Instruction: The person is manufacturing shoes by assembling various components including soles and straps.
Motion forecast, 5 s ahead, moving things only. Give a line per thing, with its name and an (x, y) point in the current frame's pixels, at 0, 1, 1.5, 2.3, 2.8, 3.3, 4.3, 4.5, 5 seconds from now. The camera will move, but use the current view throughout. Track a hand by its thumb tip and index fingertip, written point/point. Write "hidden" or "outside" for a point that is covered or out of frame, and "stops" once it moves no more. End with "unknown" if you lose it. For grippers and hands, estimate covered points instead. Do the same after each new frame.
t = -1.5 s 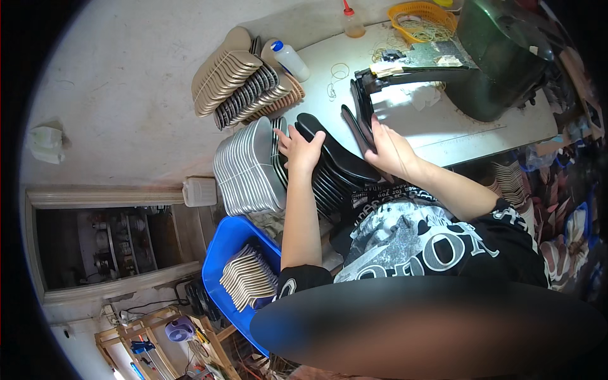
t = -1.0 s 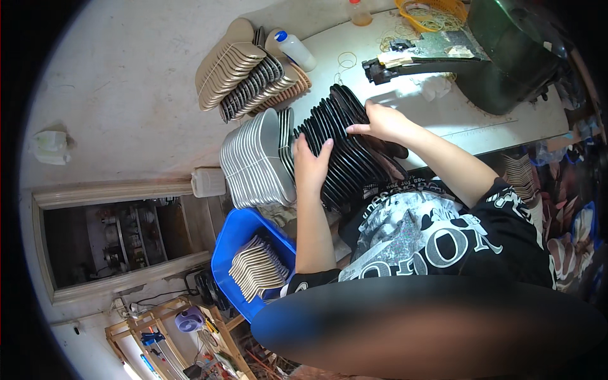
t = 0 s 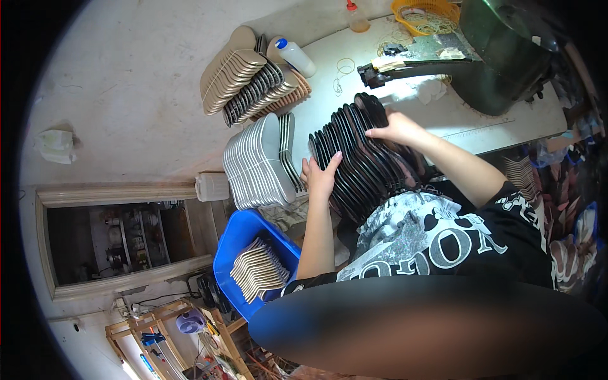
stack of black insoles: (361, 157) (339, 162) (342, 155) (358, 158) (364, 156) (338, 148) (370, 156) (375, 162) (373, 180)
left hand: (340, 158)/(311, 160) (340, 186)/(301, 148) (319, 143)/(309, 142) (343, 150)/(303, 143) (332, 148)/(321, 147) (340, 179)/(298, 160) (374, 144)/(342, 130) (389, 156)/(358, 134) (402, 178)/(375, 139)
right hand: (368, 136)/(381, 124) (373, 175)/(371, 127) (354, 156)/(391, 144) (368, 141)/(390, 124) (380, 127)/(393, 134) (374, 165)/(373, 119) (386, 175)/(385, 181) (408, 187)/(404, 194) (351, 125)/(347, 121)

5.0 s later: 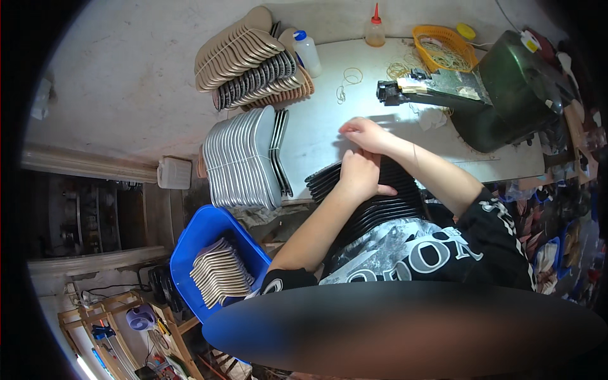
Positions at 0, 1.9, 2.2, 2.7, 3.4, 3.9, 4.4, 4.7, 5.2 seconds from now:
white rubber band: (341, 94) (356, 112) (364, 126) (374, 141) (379, 141) (386, 150) (397, 169) stops
left hand: (391, 196)/(370, 153) (383, 148)/(375, 132) (362, 141)/(371, 133) (367, 146)/(368, 142) (370, 150)/(370, 144) (368, 149)/(371, 143) (380, 160)/(380, 145) (369, 145)/(366, 141) (376, 157)/(368, 156)
right hand: (348, 135)/(343, 130) (363, 88)/(334, 78) (366, 124)/(350, 110) (382, 139)/(377, 134) (390, 138)/(387, 130) (397, 139)/(392, 135) (392, 144)/(382, 138) (386, 147)/(380, 146) (388, 149)/(385, 136)

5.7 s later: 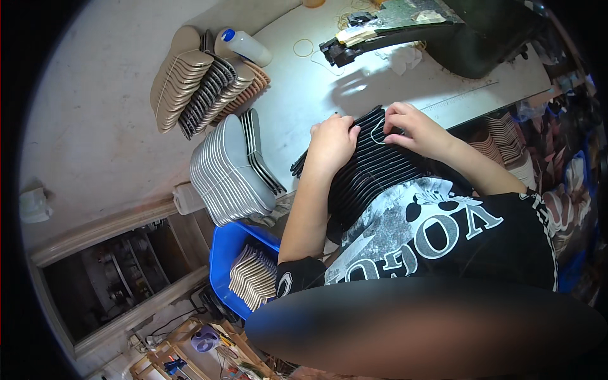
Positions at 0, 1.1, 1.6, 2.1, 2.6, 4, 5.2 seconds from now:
stack of black insoles: (369, 166) (368, 163) (370, 162) (370, 163) (365, 155) (324, 135) (233, 269)
white rubber band: (379, 132) (410, 111) (375, 101) (361, 110) (358, 122) (320, 115) (232, 269)
left hand: (357, 128)/(350, 127) (345, 117)/(345, 112) (348, 110)/(347, 109) (353, 111)/(355, 96) (359, 114)/(343, 116) (296, 125)/(292, 128) (255, 289)/(238, 293)
right hand: (391, 140)/(394, 132) (406, 104)/(392, 98) (371, 91)/(379, 81) (362, 127)/(366, 108) (356, 136)/(360, 121) (343, 127)/(342, 102) (267, 254)/(228, 237)

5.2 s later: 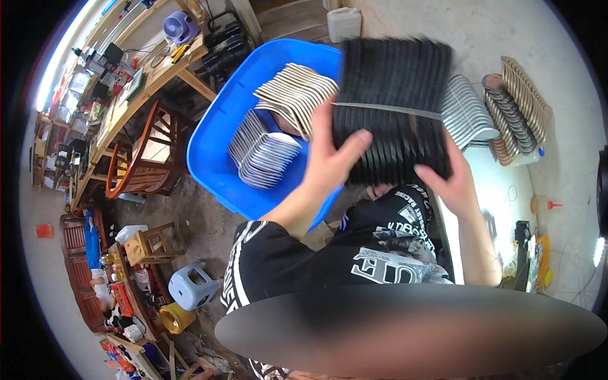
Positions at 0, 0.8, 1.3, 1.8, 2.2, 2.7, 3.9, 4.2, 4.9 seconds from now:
stack of black insoles: (391, 111) (317, 103) stops
white rubber band: (388, 108) (311, 93) stops
stack of white-edged insoles: (263, 152) (261, 162) (262, 154) (264, 159) (272, 155) (271, 157) (222, 134) (375, 108) (482, 181)
left hand: (367, 137)/(339, 100) (239, 148)/(239, 162) (239, 148)/(248, 146) (236, 141)/(245, 141) (239, 137)/(248, 137) (235, 136)/(243, 136) (177, 60)/(204, 65) (388, 0)/(415, 24) (475, 145)/(480, 156)
right hand: (422, 171)/(438, 125) (376, 141)/(380, 116) (387, 156)/(385, 138) (384, 153)/(381, 134) (389, 162)/(385, 143) (363, 167)/(363, 128) (369, 221)/(359, 192) (406, 239)/(400, 213) (478, 215)/(483, 214)

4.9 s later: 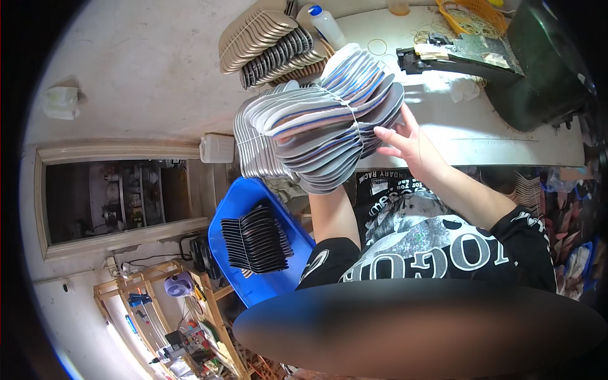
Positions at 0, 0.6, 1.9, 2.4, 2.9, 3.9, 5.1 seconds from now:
stack of white-edged insoles: (333, 119) (331, 109) (375, 119) (401, 118) (393, 117) (360, 104) (370, 125)
pink insole with white rim: hidden hidden hidden hidden (437, 92) (425, 110) (432, 62)
left hand: (293, 115)/(313, 102) (312, 107)/(334, 91) (376, 131)/(322, 107) (370, 121)/(342, 95) (391, 140)/(363, 114) (418, 123)/(413, 97) (435, 56)/(428, 48)
right hand: (379, 130)/(393, 100) (367, 142)/(366, 98) (345, 85)/(355, 86) outside (450, 126)/(464, 121) (430, 97)/(415, 104) (443, 83)/(442, 90)

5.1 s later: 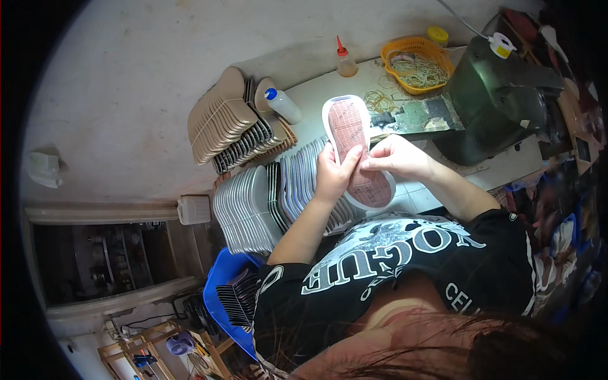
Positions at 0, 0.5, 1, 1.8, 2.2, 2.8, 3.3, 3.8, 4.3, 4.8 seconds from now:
pink insole with white rim: (357, 152) (362, 146) (364, 139) (350, 137) (348, 138) (336, 145) (357, 172) (369, 162) (366, 146) (360, 129)
left hand: (358, 149)/(354, 140) (352, 122)/(348, 123) (355, 111)/(350, 116) (357, 139)/(346, 126) (352, 136)/(343, 128) (354, 131)/(343, 134) (361, 130)/(353, 150) (357, 135)/(346, 145) (349, 115)/(339, 131) (359, 129)/(364, 112)
right hand: (366, 168)/(367, 171) (384, 169)/(379, 170) (375, 173)/(365, 173) (374, 140)/(358, 149) (368, 141)/(357, 143) (371, 130)/(359, 139) (367, 154)/(359, 153) (369, 149)/(363, 150) (376, 176)/(366, 182) (369, 139)/(358, 150)

